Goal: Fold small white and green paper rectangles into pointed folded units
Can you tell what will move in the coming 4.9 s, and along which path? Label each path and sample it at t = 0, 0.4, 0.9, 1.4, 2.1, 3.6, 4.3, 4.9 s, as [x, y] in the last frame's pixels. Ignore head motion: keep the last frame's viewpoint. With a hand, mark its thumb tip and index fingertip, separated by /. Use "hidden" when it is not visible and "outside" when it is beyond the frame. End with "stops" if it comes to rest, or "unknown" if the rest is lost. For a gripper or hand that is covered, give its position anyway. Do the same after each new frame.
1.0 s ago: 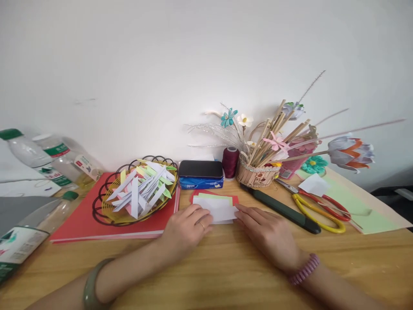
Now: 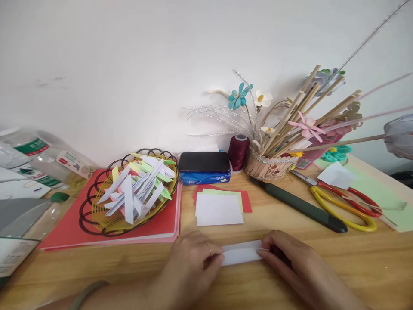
white origami paper rectangle: [240, 252] [238, 251] [238, 249] [237, 248] [239, 249] [231, 268] [238, 271] [233, 269]
left hand: [216, 249]/[222, 262] [214, 251]/[218, 249] [214, 246]/[217, 250] [214, 244]/[217, 251] [216, 259]/[237, 244] [192, 277]/[218, 267] [184, 279]/[217, 269] [180, 275]/[214, 267]
right hand: [262, 247]/[267, 260] [260, 244]/[263, 252] [258, 244]/[265, 253] [258, 243]/[265, 255] outside/[235, 260] outside/[248, 270] outside/[216, 275] outside/[255, 269]

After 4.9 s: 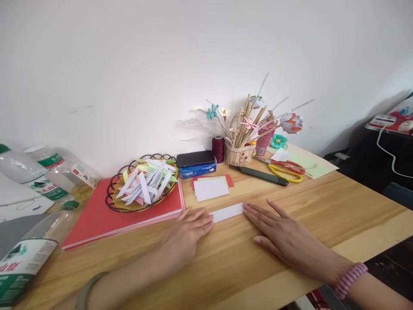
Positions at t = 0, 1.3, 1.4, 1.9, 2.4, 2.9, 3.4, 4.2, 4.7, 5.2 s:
white origami paper rectangle: [226, 213] [204, 233] [206, 234] [220, 236] [225, 230] [220, 230] [216, 232] [217, 239] [227, 232] [233, 235]
left hand: [192, 232]/[215, 223] [211, 222]/[216, 225] [206, 215]/[213, 221] [201, 208]/[211, 213] [219, 254]/[231, 245] [219, 255]/[235, 252] [216, 241]/[228, 236] [215, 246]/[226, 247] [218, 253]/[222, 260] [218, 254]/[219, 253]
right hand: [253, 237]/[240, 211] [227, 256]/[211, 248] [230, 259]/[215, 250] [243, 260]/[226, 251] [242, 248]/[236, 250] [243, 242]/[238, 246] [236, 257]/[223, 247] [232, 260]/[220, 255] [234, 250]/[232, 257] [235, 256]/[235, 264]

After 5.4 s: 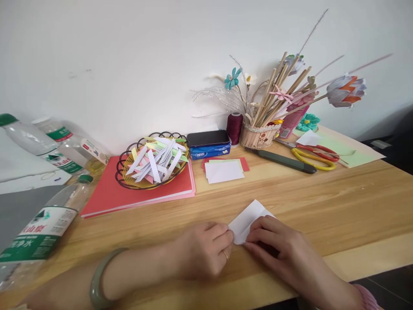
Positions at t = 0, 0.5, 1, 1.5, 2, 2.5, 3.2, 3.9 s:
white origami paper rectangle: [248, 220] [247, 220] [247, 219] [248, 220] [247, 221] [248, 236] [254, 261] [250, 263]
left hand: [231, 245]/[228, 247] [233, 248]/[238, 240] [234, 252]/[233, 246] [231, 252]/[229, 249] [230, 252]/[232, 245] [225, 229]/[227, 224] [229, 235]/[233, 234] [230, 233]/[231, 232]
right hand: [250, 241]/[249, 249] [250, 236]/[253, 246] [250, 233]/[252, 244] [251, 230]/[254, 243] [255, 235]/[254, 239] [250, 280]/[235, 261] [249, 223]/[248, 227] [254, 244]/[241, 238]

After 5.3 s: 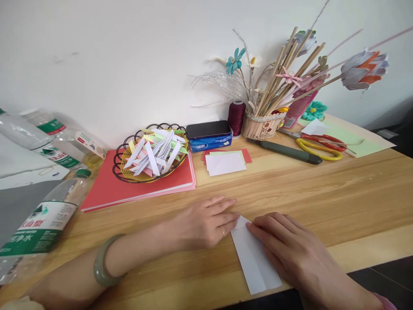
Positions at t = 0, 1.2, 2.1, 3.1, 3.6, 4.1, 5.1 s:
white origami paper rectangle: [254, 257] [252, 257] [244, 208] [238, 201] [238, 201] [239, 201] [245, 236]
left hand: [231, 227]/[237, 223] [232, 226]/[241, 225] [232, 229]/[229, 231] [233, 229]/[231, 232] [238, 226]/[233, 227] [241, 225]/[234, 224] [231, 220]/[236, 216]
right hand: [262, 238]/[248, 231] [291, 263]/[267, 255] [254, 233]/[249, 236] [250, 210]/[253, 220] [247, 210]/[252, 220] [253, 206]/[249, 211] [252, 212]/[255, 215]

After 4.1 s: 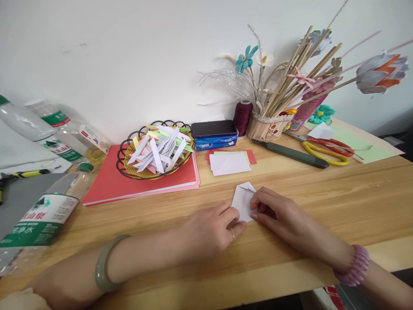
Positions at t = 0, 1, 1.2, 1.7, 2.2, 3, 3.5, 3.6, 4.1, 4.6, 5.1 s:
white origami paper rectangle: [243, 202] [249, 238] [249, 239] [248, 241] [247, 240] [247, 243] [250, 241] [251, 241] [252, 241] [251, 236] [247, 215]
left hand: [246, 227]/[237, 226] [236, 221]/[241, 218] [232, 222]/[237, 219] [233, 221]/[239, 217] [237, 218]/[237, 217] [239, 222]/[235, 221] [239, 223]/[238, 218] [239, 222]/[239, 218] [236, 225]/[240, 218] [231, 222]/[237, 217] [232, 218]/[229, 222]
right hand: [258, 208]/[254, 214] [257, 215]/[259, 217] [252, 211]/[256, 216] [261, 227]/[249, 229] [261, 229]/[248, 231] [256, 228]/[244, 224] [258, 215]/[241, 208] [261, 218]/[242, 212] [274, 228]/[254, 222] [285, 233]/[268, 233] [272, 231]/[266, 226]

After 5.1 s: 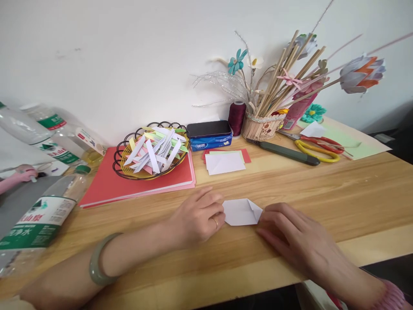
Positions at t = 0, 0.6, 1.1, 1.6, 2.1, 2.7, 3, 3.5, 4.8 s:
left hand: [226, 215]/[224, 219] [231, 217]/[231, 221] [233, 219]/[230, 220] [231, 213]/[229, 218] [229, 214]/[227, 218] [229, 213]/[238, 210] [239, 219]/[239, 221] [229, 225]/[235, 222] [229, 225]/[227, 229]
right hand: [264, 226]/[258, 222] [258, 212]/[256, 219] [257, 210]/[259, 217] [255, 206]/[263, 215] [256, 205]/[263, 212] [261, 205]/[258, 205] [267, 227]/[245, 222] [277, 230]/[253, 219] [244, 210]/[245, 219]

